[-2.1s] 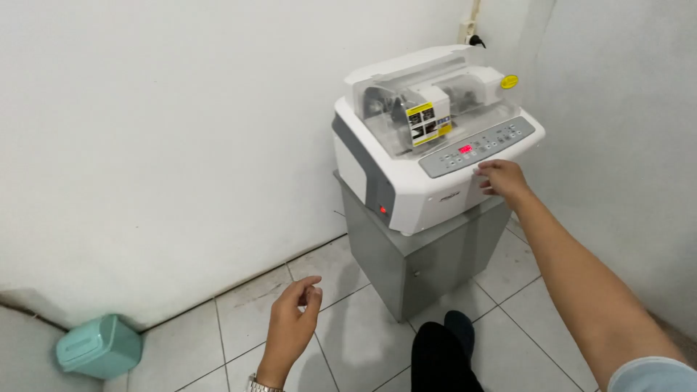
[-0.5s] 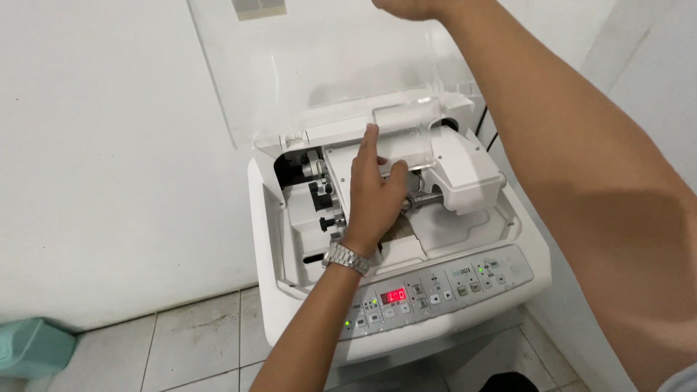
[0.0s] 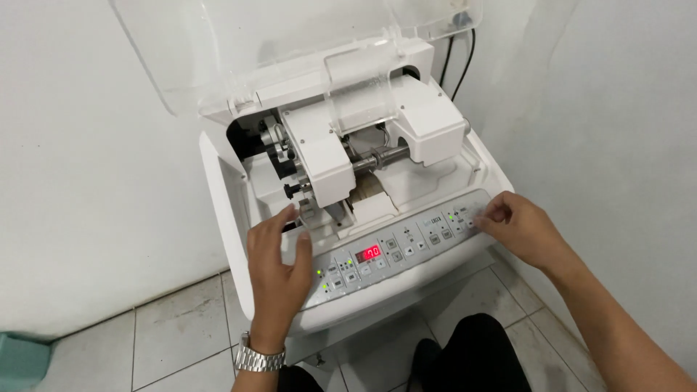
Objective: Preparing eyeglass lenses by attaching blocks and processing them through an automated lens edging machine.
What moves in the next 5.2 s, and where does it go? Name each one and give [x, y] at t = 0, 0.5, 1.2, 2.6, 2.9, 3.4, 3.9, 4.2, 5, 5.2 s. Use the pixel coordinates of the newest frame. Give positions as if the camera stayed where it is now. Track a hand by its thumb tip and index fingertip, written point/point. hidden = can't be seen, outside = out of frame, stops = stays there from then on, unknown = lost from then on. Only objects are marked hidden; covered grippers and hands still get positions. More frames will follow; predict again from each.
edged lens with block: [376, 159] [376, 159] [381, 160] [404, 214] [377, 184] stops
left hand: [303, 235]/[296, 206] [302, 240]/[295, 219] [298, 240]/[298, 225] [353, 257]/[358, 242] [311, 239]/[316, 231] [310, 242]/[313, 235] stops
right hand: [479, 221]/[488, 215] [442, 195]/[449, 184] [392, 159]/[397, 161] [412, 214]/[421, 192] [387, 183]/[400, 173] [379, 175]/[394, 171] stops

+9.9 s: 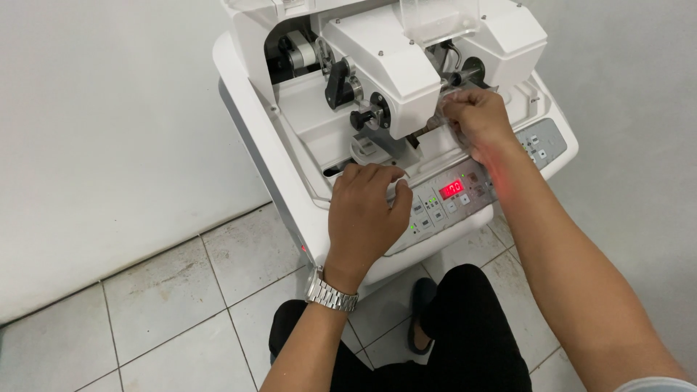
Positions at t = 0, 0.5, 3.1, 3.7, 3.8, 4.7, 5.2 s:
edged lens with block: [444, 111] [442, 110] outside hidden hidden hidden hidden
right hand: [438, 108]/[441, 99] [438, 108]/[442, 101] outside unknown

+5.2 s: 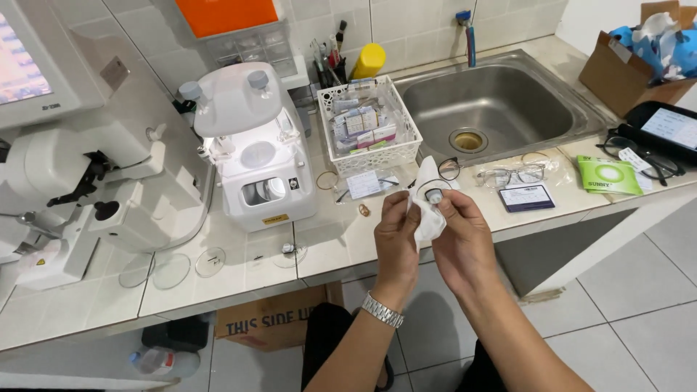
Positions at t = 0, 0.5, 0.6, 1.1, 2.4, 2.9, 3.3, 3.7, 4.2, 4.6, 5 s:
edged lens with block: [435, 196] [428, 187] [410, 202] hidden [408, 204] [395, 208] [404, 223] [407, 235] [409, 240] [408, 250] [409, 260]
white tissue: [427, 210] [424, 209] [422, 227] [410, 212] [448, 203] [449, 211] stops
dark round eyeglass frame: [442, 171] [442, 171] [442, 171] [442, 171] [442, 171] [428, 168] [425, 197] [422, 238] [425, 258] [428, 267] [428, 274]
left hand: [418, 201]/[427, 205] [405, 205]/[396, 192] [417, 208]/[410, 197] [411, 210]/[410, 201] [416, 205]/[408, 202] [405, 208]/[396, 207] [408, 224]/[405, 220] [413, 239]/[405, 233] [394, 243]/[400, 226] [391, 245]/[396, 236] [395, 251]/[400, 241]
right hand: [438, 197]/[440, 190] [436, 192]/[436, 185] [419, 203]/[420, 195] [415, 208]/[398, 189] [466, 214]/[446, 197] [435, 165]/[429, 164] [424, 196]/[420, 195] [431, 229]/[415, 208] [423, 248]/[412, 229] [425, 259]/[413, 248] [425, 272]/[414, 256]

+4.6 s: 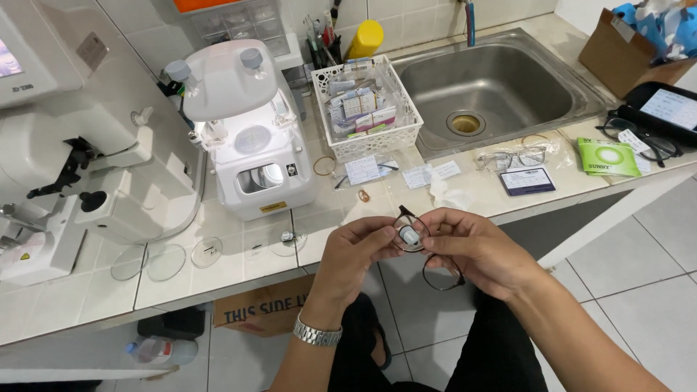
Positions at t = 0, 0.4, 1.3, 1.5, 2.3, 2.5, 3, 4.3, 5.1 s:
edged lens with block: [408, 234] [409, 244] [403, 246] [403, 251] [406, 254] [407, 255] [405, 252] [406, 255] [406, 249]
dark round eyeglass frame: [428, 250] [428, 257] [421, 252] [423, 255] [425, 259] [424, 260] [422, 260] [423, 265] [426, 256]
left hand: [392, 229]/[396, 220] [396, 236]/[400, 225] [390, 247]/[390, 234] [390, 252]/[393, 246] [391, 262]/[395, 260] [394, 262]/[394, 262] [390, 258]/[389, 268] [399, 267]/[398, 279] [394, 258]/[403, 269]
right hand: [426, 242]/[413, 232] [426, 255]/[413, 240] [414, 262]/[410, 251] [414, 263]/[415, 267] [417, 266]/[417, 272] [415, 271]/[417, 276] [414, 266]/[420, 276] [406, 273]/[420, 281] [420, 263]/[415, 273]

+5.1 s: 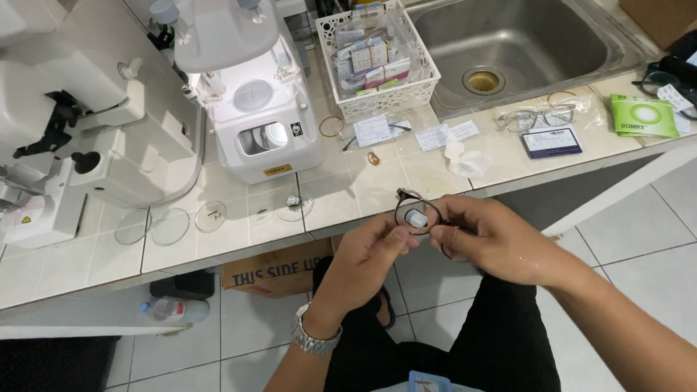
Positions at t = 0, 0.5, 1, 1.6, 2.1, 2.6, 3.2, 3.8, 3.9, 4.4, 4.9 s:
edged lens with block: [416, 218] [420, 224] [437, 180] [440, 135] [436, 128] [436, 128] [436, 128] hidden hidden hidden hidden
dark round eyeglass frame: [438, 225] [439, 219] [454, 171] [455, 127] [452, 121] [452, 121] [452, 121] hidden hidden hidden hidden
round uncut lens with block: [293, 203] [293, 203] [293, 203] [293, 203] [293, 203] [355, 196] [473, 124] outside outside outside outside
small clear template lens: [261, 212] [261, 212] [261, 212] [261, 212] [261, 212] [261, 212] [261, 212] outside outside outside outside
left hand: [405, 228]/[414, 239] [403, 227]/[409, 245] [405, 193]/[391, 161] [423, 135]/[417, 114] [312, 209]/[268, 193] [373, 206]/[323, 170] [336, 173]/[332, 178] outside outside outside outside
right hand: [432, 233]/[426, 243] [440, 227]/[431, 239] [452, 183]/[446, 180] [456, 136]/[454, 124] [447, 116]/[439, 94] [369, 170]/[341, 183] [482, 112]/[478, 113] outside outside outside outside

